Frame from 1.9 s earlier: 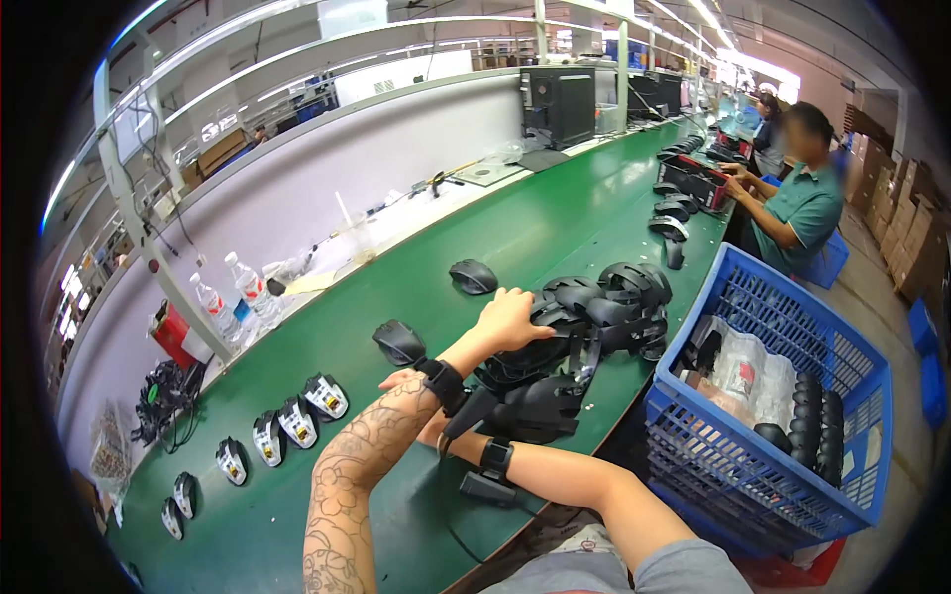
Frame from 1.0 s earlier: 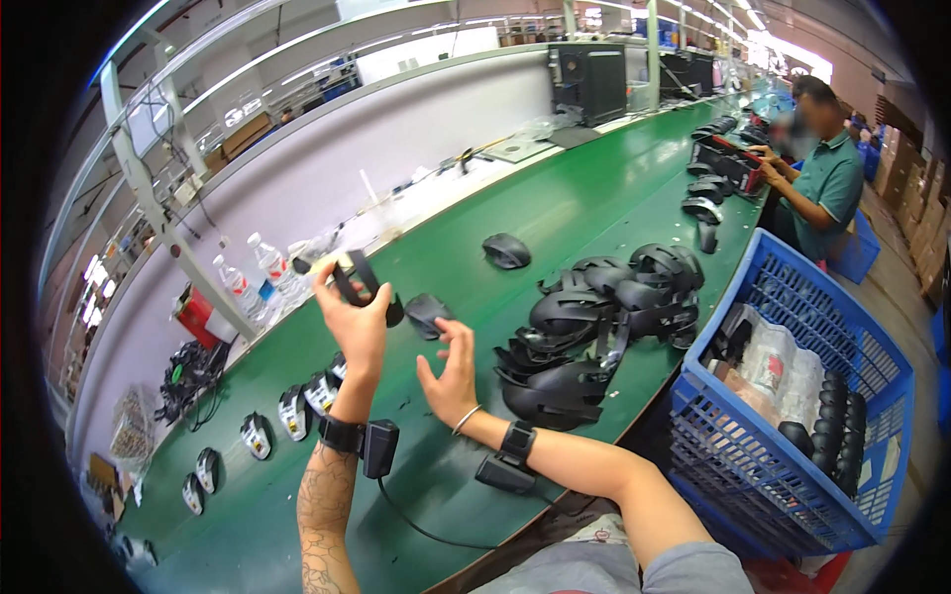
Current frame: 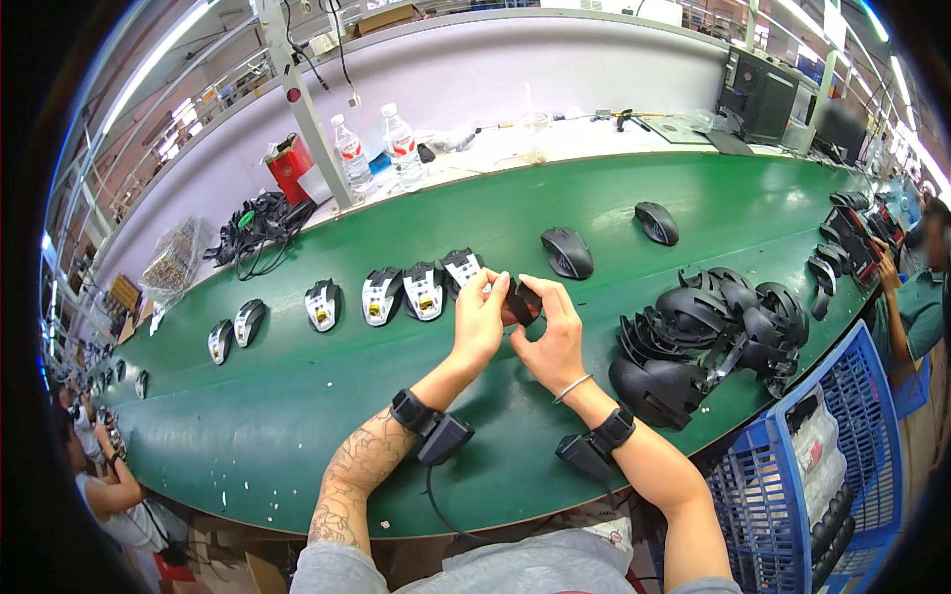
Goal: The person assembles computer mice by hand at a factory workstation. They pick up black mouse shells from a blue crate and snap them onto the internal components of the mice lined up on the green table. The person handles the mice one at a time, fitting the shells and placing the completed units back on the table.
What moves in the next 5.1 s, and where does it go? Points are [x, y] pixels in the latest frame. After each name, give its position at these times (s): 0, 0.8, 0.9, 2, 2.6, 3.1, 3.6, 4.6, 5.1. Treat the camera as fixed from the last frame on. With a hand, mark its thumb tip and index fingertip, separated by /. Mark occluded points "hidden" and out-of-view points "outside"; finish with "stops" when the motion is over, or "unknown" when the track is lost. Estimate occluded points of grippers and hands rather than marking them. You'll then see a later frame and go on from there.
black mouse top shell: [520, 300] [538, 286] [535, 287] [487, 297] [486, 301] [485, 297] [475, 293] [496, 279] [555, 269]
mouse body with white internals: [464, 270] [486, 264] [484, 266] [473, 296] [481, 298] [484, 297] [477, 292] [496, 281] [556, 267]
left hand: [504, 272]/[509, 286] [507, 281]/[475, 233] [502, 280]/[474, 240] [489, 298]/[478, 277] [480, 294]/[479, 281] [496, 309]/[477, 274] [464, 284]/[465, 273] [433, 272]/[477, 301] [478, 304]/[485, 336]
right hand: [523, 321]/[533, 269] [536, 304]/[548, 262] [532, 307]/[546, 263] [507, 314]/[521, 284] [523, 299]/[520, 319] [519, 299]/[516, 304] [495, 317]/[503, 323] [520, 292]/[516, 309] [552, 285]/[586, 272]

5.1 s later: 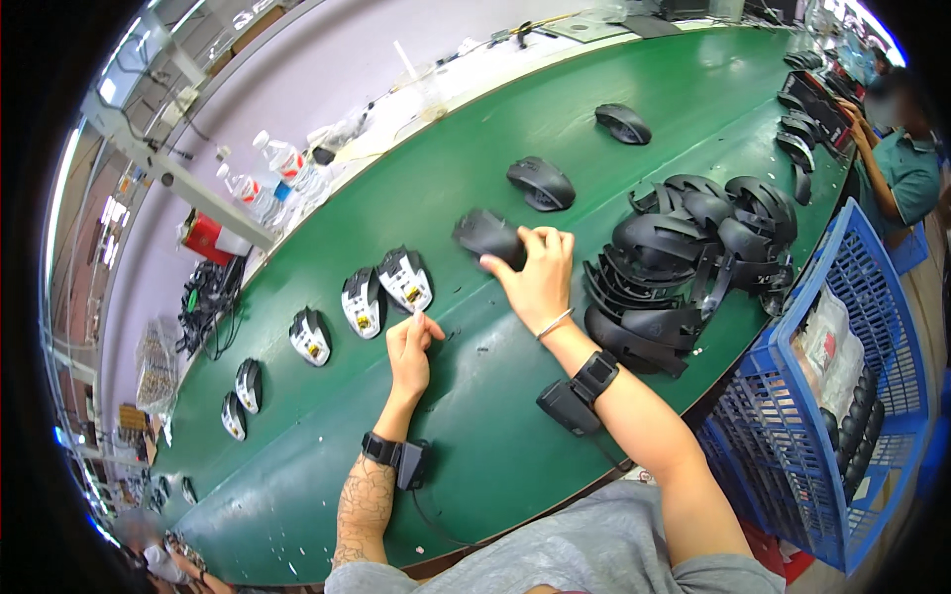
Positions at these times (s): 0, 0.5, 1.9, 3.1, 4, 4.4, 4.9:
black mouse top shell: [489, 238] [477, 223] [485, 210] stops
mouse body with white internals: [484, 242] [473, 229] [481, 216] stops
black mouse top shell: hidden hidden [490, 330] [455, 284] [481, 263] [489, 254] [441, 303]
mouse body with white internals: [406, 279] [406, 279] [406, 279] [406, 279] [406, 279] [436, 239] [412, 298]
mouse body with white internals: [309, 336] [309, 336] [309, 336] [309, 336] [257, 380] [233, 373] [233, 373]
left hand: [417, 312]/[440, 338] [436, 317]/[438, 340] [436, 301]/[453, 309] [424, 272]/[425, 270] [353, 304]/[320, 291] [462, 253]/[412, 236] [400, 283]/[417, 275]
right hand: [489, 261]/[522, 232] [496, 266]/[492, 242] [532, 293]/[497, 284] [466, 317]/[457, 258] [489, 290]/[473, 249] [492, 280]/[481, 239] [454, 335]/[453, 277]

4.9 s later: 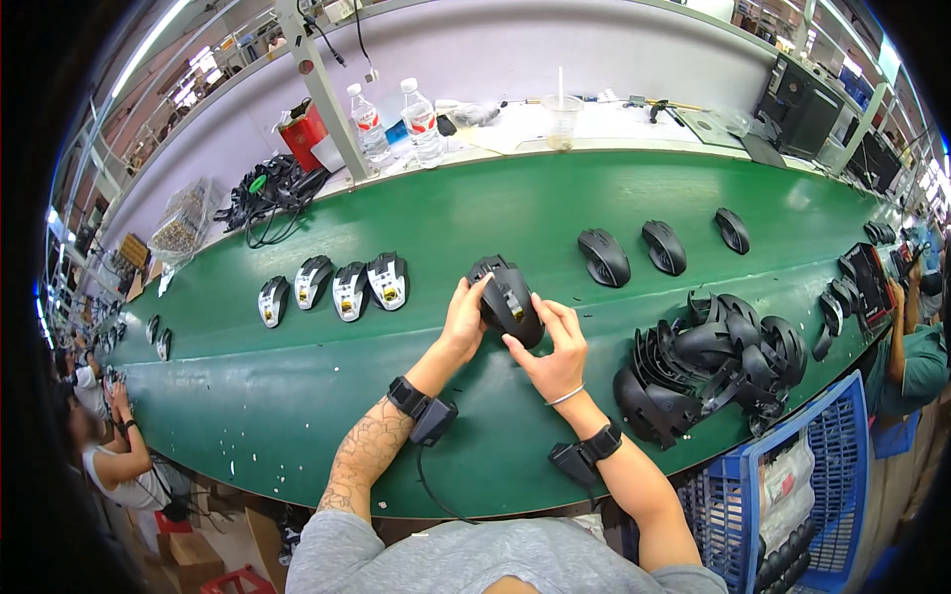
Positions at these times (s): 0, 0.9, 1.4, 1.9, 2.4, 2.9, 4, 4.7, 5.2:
black mouse top shell: [513, 307] [499, 296] [504, 300] [510, 305] [504, 300] [503, 308] [540, 260] stops
mouse body with white internals: [498, 293] [490, 295] [495, 299] [502, 306] [495, 299] [496, 310] [537, 261] stops
left hand: [484, 273]/[498, 274] [503, 303]/[492, 276] [505, 308]/[501, 281] [522, 324]/[502, 286] [495, 300]/[490, 287] [458, 279]/[486, 284] [495, 265]/[481, 267] [642, 349]/[657, 347] [651, 354]/[661, 349]
right hand: [513, 338]/[539, 293] [540, 311]/[531, 311] [541, 315]/[535, 325] [540, 318]/[537, 317] [511, 333]/[521, 322] [506, 341]/[526, 299] [548, 310]/[559, 286] [535, 358]/[534, 356] [518, 371]/[516, 368]

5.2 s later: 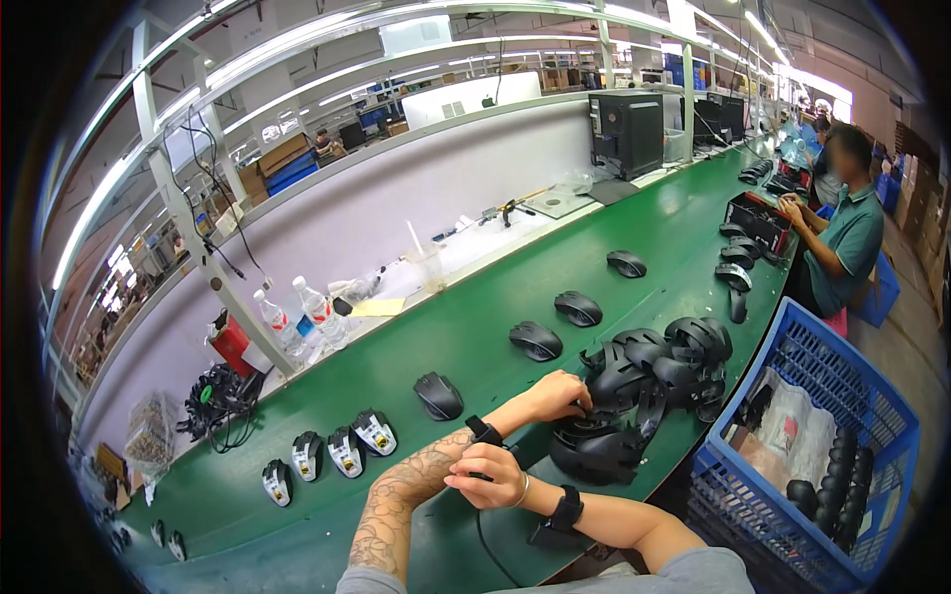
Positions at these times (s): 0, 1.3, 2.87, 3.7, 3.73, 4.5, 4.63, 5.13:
black mouse top shell: hidden [466, 442] [459, 437] [466, 414] [467, 413] [454, 428] [454, 427] [438, 427]
mouse body with white internals: [374, 432] [374, 432] [374, 432] [417, 398] [418, 397] [434, 425] [434, 425] [427, 429]
left hand: [580, 417]/[587, 409] [467, 446]/[465, 432] [443, 426]/[451, 423] [436, 420]/[399, 377] [442, 420]/[404, 378] [429, 425]/[439, 415] [451, 430]/[439, 415] [442, 430]/[412, 409]
right hand: [458, 479]/[451, 477] [461, 444]/[469, 415] [470, 452]/[459, 412] [475, 432]/[466, 406] [475, 431]/[467, 405] [456, 446]/[463, 412] [458, 446]/[461, 411] [479, 418]/[472, 430]

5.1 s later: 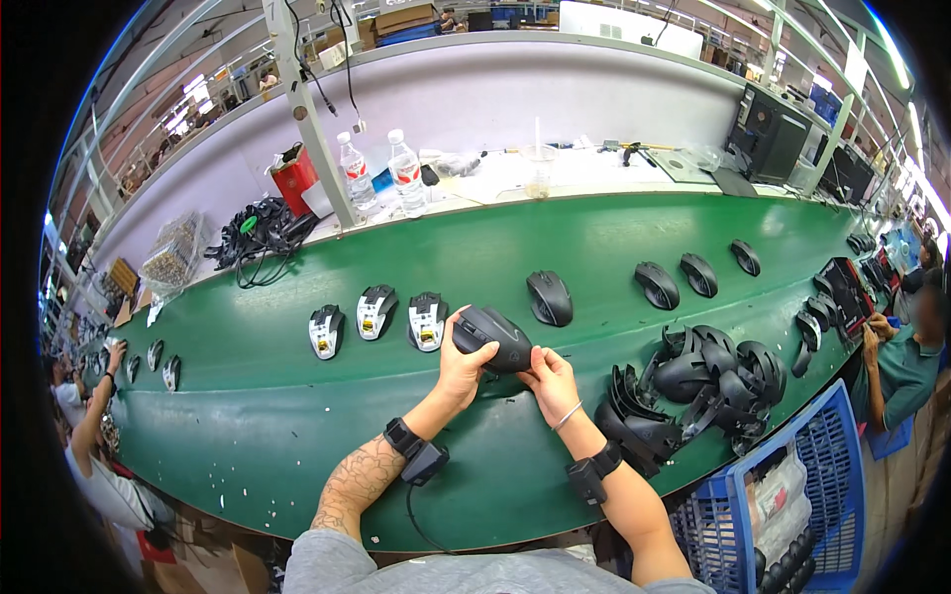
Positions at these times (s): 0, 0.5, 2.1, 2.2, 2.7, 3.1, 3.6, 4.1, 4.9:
black mouse top shell: [495, 339] [499, 343] [569, 303] stops
mouse body with white internals: [486, 339] [490, 343] [565, 306] stops
black mouse top shell: hidden hidden hidden hidden hidden [649, 401] [581, 300] [554, 351] [520, 356]
left hand: [499, 345]/[474, 309] [478, 329]/[479, 318] [570, 342]/[562, 322] [579, 351]/[576, 331] [624, 405]/[632, 396] [634, 395]/[636, 390] [559, 308]/[559, 311] [520, 361]/[526, 349] [507, 333]/[509, 342]
right hand: [538, 346]/[525, 355] [535, 347]/[529, 359] [524, 371]/[537, 365] [523, 374]/[535, 370] [503, 407]/[512, 408] [499, 409]/[503, 410] [550, 350]/[603, 330] [524, 355]/[581, 322] [508, 377]/[536, 320]

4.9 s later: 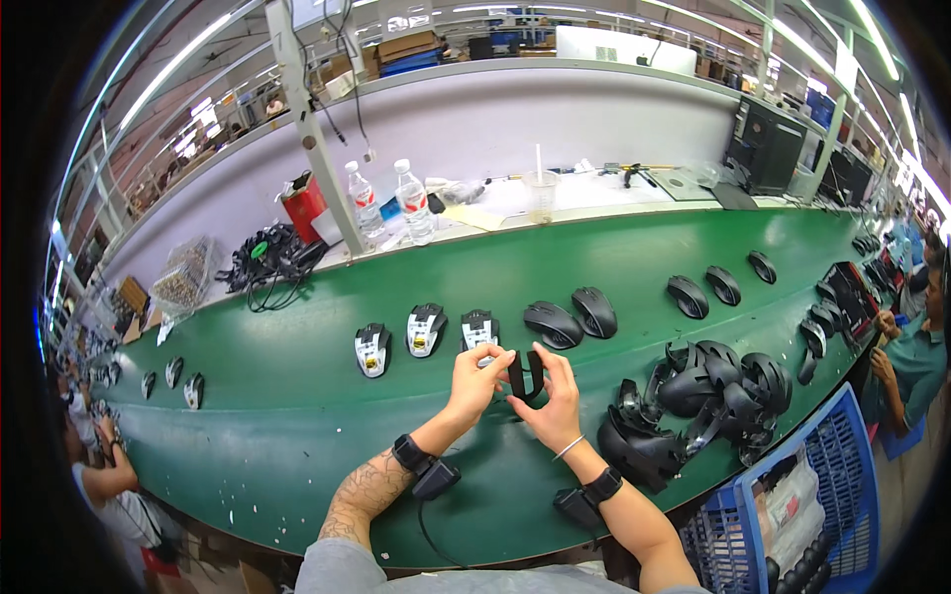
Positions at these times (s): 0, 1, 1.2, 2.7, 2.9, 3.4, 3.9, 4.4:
black mouse top shell: [526, 377] [536, 360] [517, 363] [510, 358] [516, 361] [507, 351] [504, 354] [523, 348]
mouse body with white internals: [480, 331] [496, 343] [499, 349] [500, 355] [506, 358] [498, 351] [496, 357] [516, 353]
left hand: [513, 355]/[515, 363] [485, 319]/[496, 323] [489, 326]/[497, 334] [516, 363]/[501, 334] [524, 371]/[505, 334] [502, 346]/[490, 331] [468, 331]/[485, 331] [477, 325]/[508, 346]
right hand: [515, 398]/[541, 342] [529, 378]/[549, 341] [516, 388]/[542, 354] [544, 361]/[536, 367] [549, 365]/[541, 368] [527, 374]/[526, 376] [524, 378]/[530, 377] [537, 367]/[539, 356]

